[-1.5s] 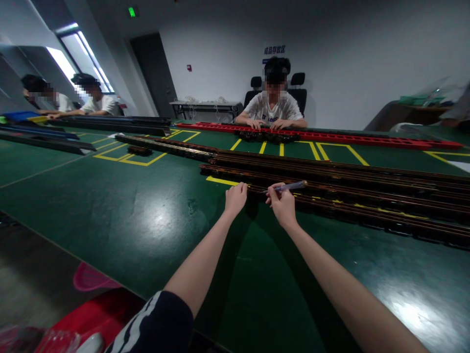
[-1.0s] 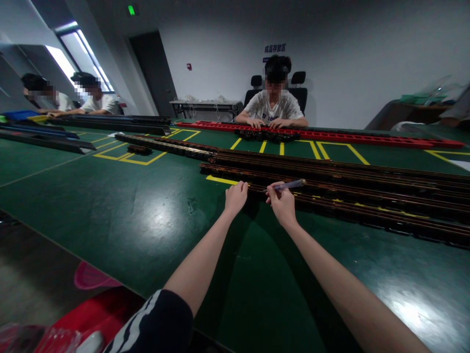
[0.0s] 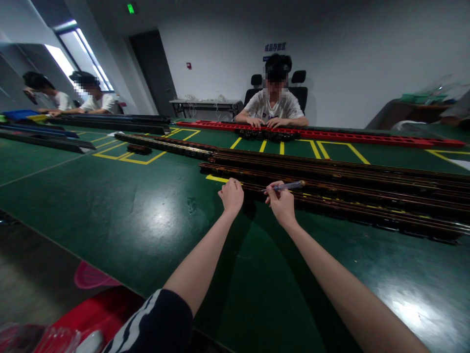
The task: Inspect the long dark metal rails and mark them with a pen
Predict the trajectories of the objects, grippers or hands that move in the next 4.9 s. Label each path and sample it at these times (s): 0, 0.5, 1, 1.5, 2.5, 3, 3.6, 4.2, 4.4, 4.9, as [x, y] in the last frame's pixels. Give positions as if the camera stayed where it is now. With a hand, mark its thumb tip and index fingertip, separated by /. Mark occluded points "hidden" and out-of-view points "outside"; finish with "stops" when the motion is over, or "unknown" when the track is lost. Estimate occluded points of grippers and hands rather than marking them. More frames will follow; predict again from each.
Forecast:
purple-grey pen: [287, 186] [293, 189] [297, 187] [298, 191] [303, 191] stops
left hand: [236, 181]/[241, 185] [248, 188]/[254, 180] [252, 193]/[258, 186] [251, 191]/[258, 185] [251, 192]/[260, 185] [251, 192]/[259, 185] [246, 193]/[255, 186] [255, 194]/[262, 185] [260, 195]/[261, 185] [260, 194]/[261, 185]
right hand: [266, 184]/[268, 190] [270, 185]/[272, 191] [273, 184]/[275, 191] [274, 188]/[275, 192] [278, 187]/[278, 192] [275, 187]/[278, 192] [277, 186]/[278, 192] stops

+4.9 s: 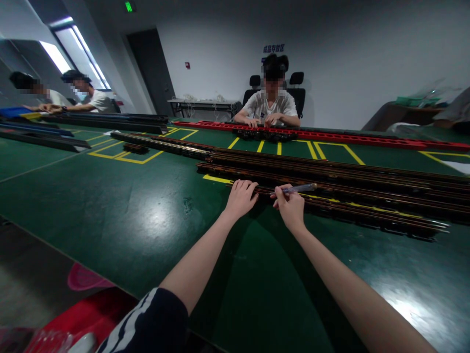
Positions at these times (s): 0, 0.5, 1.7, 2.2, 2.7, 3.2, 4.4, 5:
long dark metal rail: [329, 209] [329, 209] [327, 208] [324, 208] [319, 207] [312, 205] stops
left hand: [256, 194]/[258, 185] [257, 193]/[258, 186] [257, 194]/[256, 186] [253, 192]/[256, 185] [248, 194]/[258, 186] [241, 192]/[250, 185] [257, 195]/[258, 186] [258, 194]/[258, 185]
right hand: [275, 185]/[275, 194] [281, 184]/[281, 194] [281, 184]/[282, 193] [278, 185]/[279, 193] [275, 186]/[277, 193] [275, 185]/[276, 192] [278, 186]/[280, 192] [285, 183]/[285, 192]

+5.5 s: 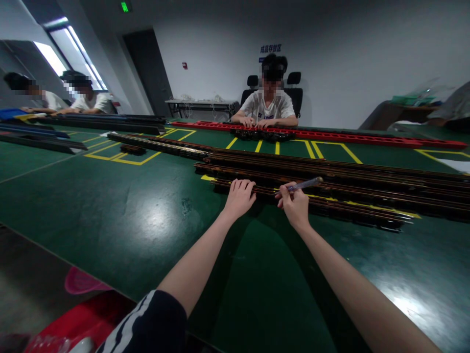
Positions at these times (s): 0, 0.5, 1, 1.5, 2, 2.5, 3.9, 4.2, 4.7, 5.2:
purple-grey pen: [303, 185] [301, 186] [299, 186] [299, 186] [301, 186] [302, 185] [305, 186] [305, 186] [309, 189] [318, 193]
long dark metal rail: [308, 204] [302, 203] [295, 200] [293, 200] [293, 199] [292, 200] [292, 200] [292, 200] [287, 200] [285, 199]
left hand: [254, 193]/[255, 185] [248, 193]/[257, 184] [243, 193]/[253, 185] [247, 192]/[256, 184] [257, 195]/[258, 185] [258, 195]/[257, 186] [257, 194]/[257, 185] [257, 193]/[257, 185] [258, 194]/[257, 183] [270, 198]/[271, 188]
right hand: [280, 184]/[281, 191] [277, 185]/[279, 191] [276, 186]/[277, 192] [276, 185]/[277, 192] [279, 184]/[279, 192] [279, 184]/[281, 192] [283, 184]/[283, 192] [282, 184]/[283, 193] [285, 186]/[285, 193] [293, 189]/[292, 196]

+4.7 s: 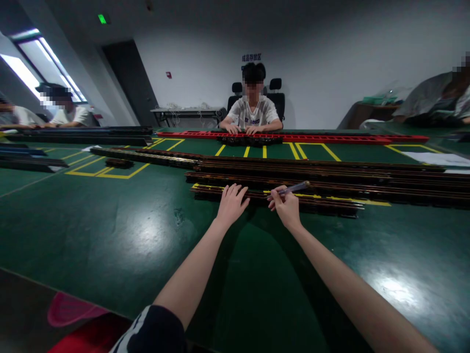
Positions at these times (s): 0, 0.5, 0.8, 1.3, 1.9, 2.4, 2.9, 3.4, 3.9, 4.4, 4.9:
purple-grey pen: [292, 189] [300, 192] [301, 193] [304, 195] [312, 192] [310, 193] [314, 191] [313, 191] stops
long dark metal rail: [275, 201] [273, 200] [273, 200] [272, 200] [271, 200] [271, 200] [271, 200] [271, 200] [271, 200] [269, 199] [262, 199]
left hand: [248, 198]/[247, 188] [259, 201]/[260, 191] [263, 201]/[260, 193] [263, 200]/[262, 191] [263, 200]/[262, 192] [264, 200]/[262, 192] [264, 200]/[261, 191] [264, 199]/[261, 191] [263, 199]/[266, 192] [259, 198]/[265, 191] [253, 199]/[262, 190]
right hand: [270, 189]/[272, 195] [278, 191]/[279, 197] [279, 193]/[280, 198] [282, 193]/[281, 198] [288, 190]/[288, 197] [286, 193]/[287, 200] [291, 190]/[291, 197] [290, 191]/[290, 197] stops

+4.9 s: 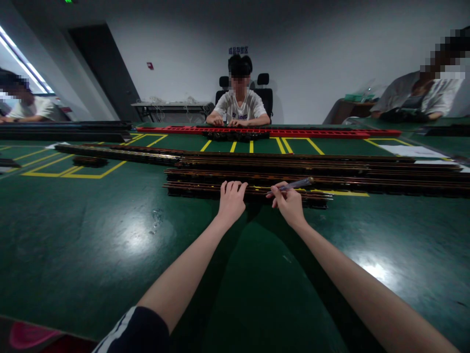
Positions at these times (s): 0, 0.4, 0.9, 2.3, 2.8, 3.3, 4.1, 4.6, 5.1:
left hand: [238, 195]/[247, 185] [236, 195]/[245, 186] [246, 195]/[251, 185] [252, 196]/[249, 186] unknown

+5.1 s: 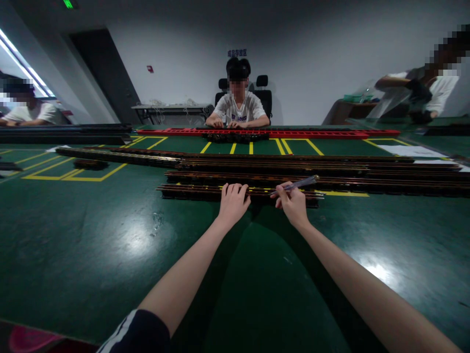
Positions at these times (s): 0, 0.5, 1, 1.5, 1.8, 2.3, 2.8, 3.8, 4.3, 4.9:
long dark metal rail: [241, 195] [241, 195] [241, 194] [241, 194] [241, 194] [240, 194] [237, 193] [232, 193] stops

